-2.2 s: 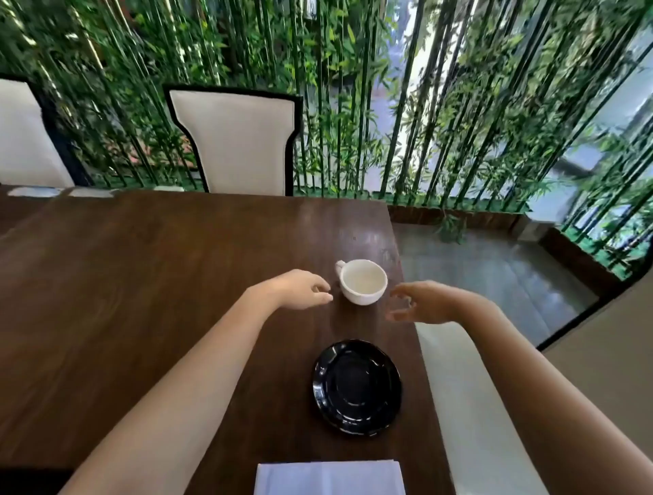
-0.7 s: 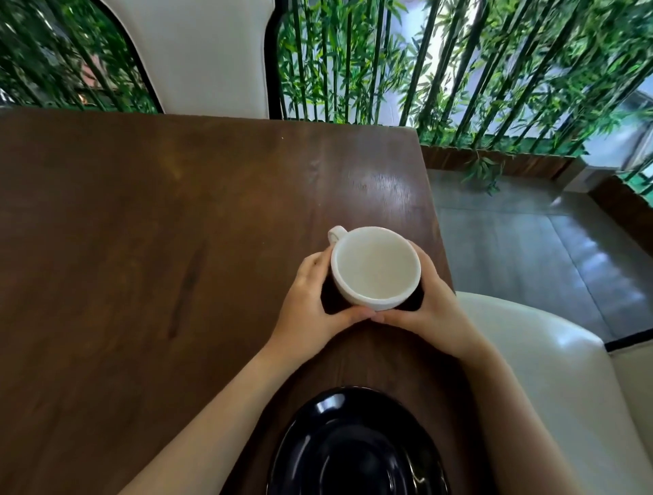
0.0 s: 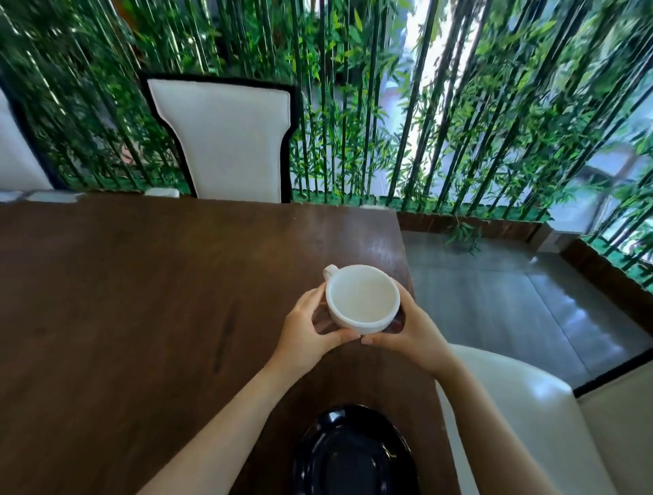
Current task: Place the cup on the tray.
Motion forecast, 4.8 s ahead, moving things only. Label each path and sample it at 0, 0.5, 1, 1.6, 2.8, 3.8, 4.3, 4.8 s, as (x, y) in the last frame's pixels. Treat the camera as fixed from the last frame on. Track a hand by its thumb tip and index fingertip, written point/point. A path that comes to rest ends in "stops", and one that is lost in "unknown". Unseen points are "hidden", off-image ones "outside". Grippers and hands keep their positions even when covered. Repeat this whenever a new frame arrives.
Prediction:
white cup: (362, 298) (276, 200) hidden hidden outside outside stops
left hand: (362, 329)/(340, 280) (263, 286)/(213, 166) unknown
right hand: (357, 337)/(373, 276) (274, 298)/(298, 140) unknown

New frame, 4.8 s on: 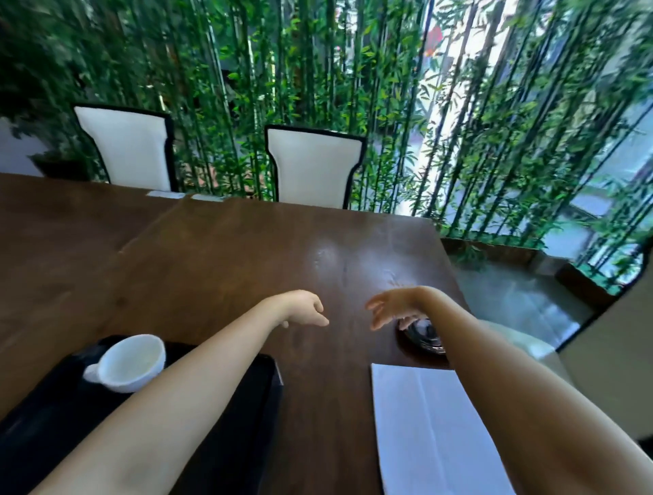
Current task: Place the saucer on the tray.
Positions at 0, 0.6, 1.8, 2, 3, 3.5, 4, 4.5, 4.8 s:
black saucer: (426, 333) (426, 333) (428, 332) (427, 329) (325, 273) (192, 311) (88, 399) (85, 448) (92, 453)
left hand: (328, 320)/(322, 309) (414, 312)/(404, 303) (404, 324)/(402, 304) (403, 322)/(400, 302) (295, 274)/(289, 244) (144, 326)/(135, 290) (15, 436)/(11, 394) (11, 485)/(18, 441) (25, 478)/(28, 438)
right hand: (370, 327)/(366, 305) (462, 324)/(457, 310) (455, 329)/(444, 314) (456, 327)/(443, 310) (368, 267)/(349, 250) (242, 296)/(219, 281) (142, 370)/(118, 359) (130, 421)/(122, 397) (133, 427)/(127, 406)

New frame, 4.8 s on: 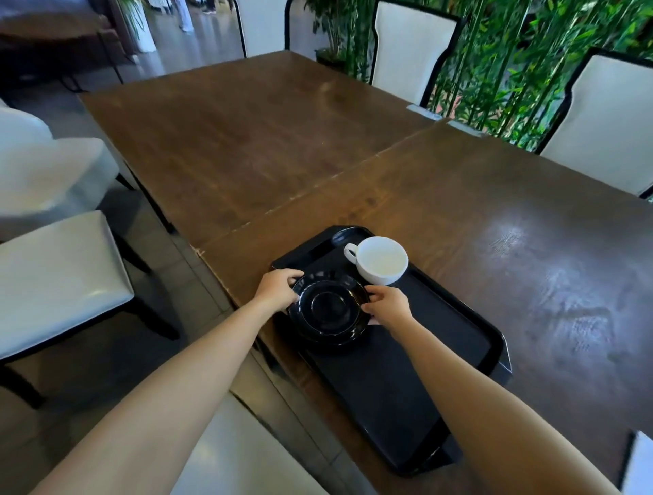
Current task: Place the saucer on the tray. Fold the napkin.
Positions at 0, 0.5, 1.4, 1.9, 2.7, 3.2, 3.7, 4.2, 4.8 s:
black saucer: (328, 307) (331, 307) (344, 308) stops
white cloth napkin: (640, 466) (640, 466) (640, 466) (640, 466) (640, 466) outside outside outside outside
left hand: (297, 298)/(302, 272) (301, 298)/(304, 274) (417, 271)/(421, 257) (596, 343)/(595, 325) outside outside outside outside outside
right hand: (365, 311)/(362, 291) (368, 311)/(367, 295) (482, 310)/(481, 301) outside outside outside outside outside outside

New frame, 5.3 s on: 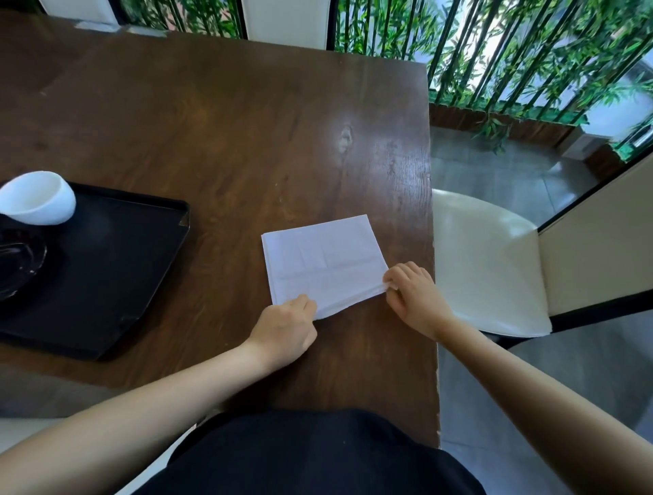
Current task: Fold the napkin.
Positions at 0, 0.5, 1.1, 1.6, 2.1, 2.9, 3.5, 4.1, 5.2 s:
white cloth napkin: (324, 265) (325, 261) (326, 260) (327, 267) (322, 268) (321, 269) (320, 267) (316, 256) (345, 250)
left hand: (301, 337)/(300, 329) (290, 282)/(293, 275) (279, 234)/(281, 232) (274, 230)/(277, 232) (271, 230)/(270, 231) (300, 245)/(288, 224) (290, 252)/(279, 226) (276, 244)/(267, 241) (371, 241)/(360, 229)
right hand: (392, 288)/(388, 284) (377, 259)/(373, 257) (372, 225)/(370, 239) (368, 223)/(364, 229) (369, 225)/(371, 223) (330, 245)/(333, 222) (343, 242)/(347, 219) (342, 242)/(352, 219) (383, 226)/(371, 221)

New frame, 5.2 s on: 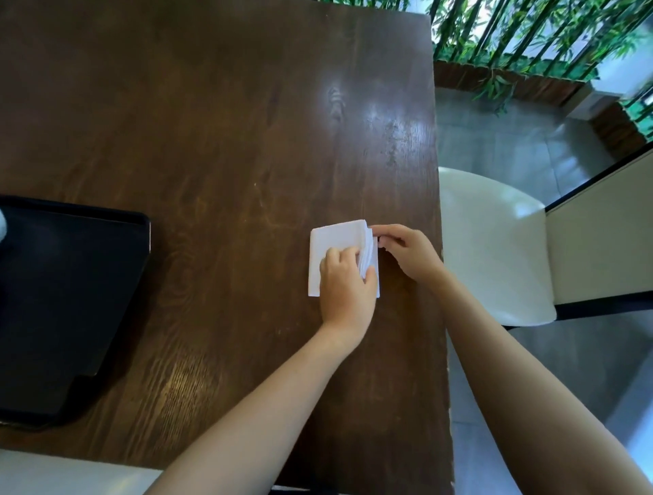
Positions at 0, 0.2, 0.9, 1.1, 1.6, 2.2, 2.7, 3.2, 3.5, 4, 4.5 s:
white cloth napkin: (340, 255) (344, 261) (353, 265) (353, 265) (351, 265) (353, 267) (343, 266) (354, 267) (352, 268) (347, 264) (354, 241)
left hand: (372, 261)/(358, 245) (385, 278)/(372, 259) (352, 269)/(335, 240) (359, 274)/(333, 243) (348, 264)/(333, 232) (349, 250)/(339, 220) (324, 250)/(302, 220) (354, 256)/(345, 225) (348, 265)/(334, 230) (323, 250)/(310, 240) (345, 235)/(342, 220)
right hand: (385, 235)/(370, 228) (379, 226)/(368, 229) (378, 235)/(373, 234) (383, 231)/(376, 225) (359, 264)/(361, 232) (361, 261)/(362, 231) (360, 261)/(362, 231) (366, 266)/(366, 234) (368, 268)/(367, 237) (366, 266)/(367, 234) (368, 246)/(372, 215)

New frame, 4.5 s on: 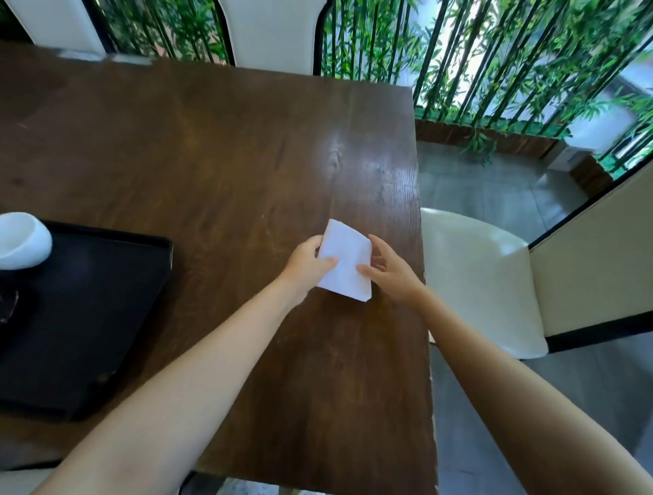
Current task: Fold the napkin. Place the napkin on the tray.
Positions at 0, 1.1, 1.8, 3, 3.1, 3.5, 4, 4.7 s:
white cup: (20, 241) (20, 241) (20, 241) (20, 241) (20, 241) (20, 241) (16, 234) (15, 229)
white cloth napkin: (345, 260) (34, 227) (62, 305) (56, 315) stops
left hand: (337, 253)/(335, 242) outside (29, 324)/(33, 316) (0, 343)/(11, 321) outside outside outside outside
right hand: (357, 264)/(361, 239) (95, 203)/(102, 209) (114, 283)/(120, 289) (102, 299)/(122, 274) (92, 289)/(114, 259) (24, 261)/(57, 222) (0, 254)/(22, 214) (31, 274)/(42, 259)

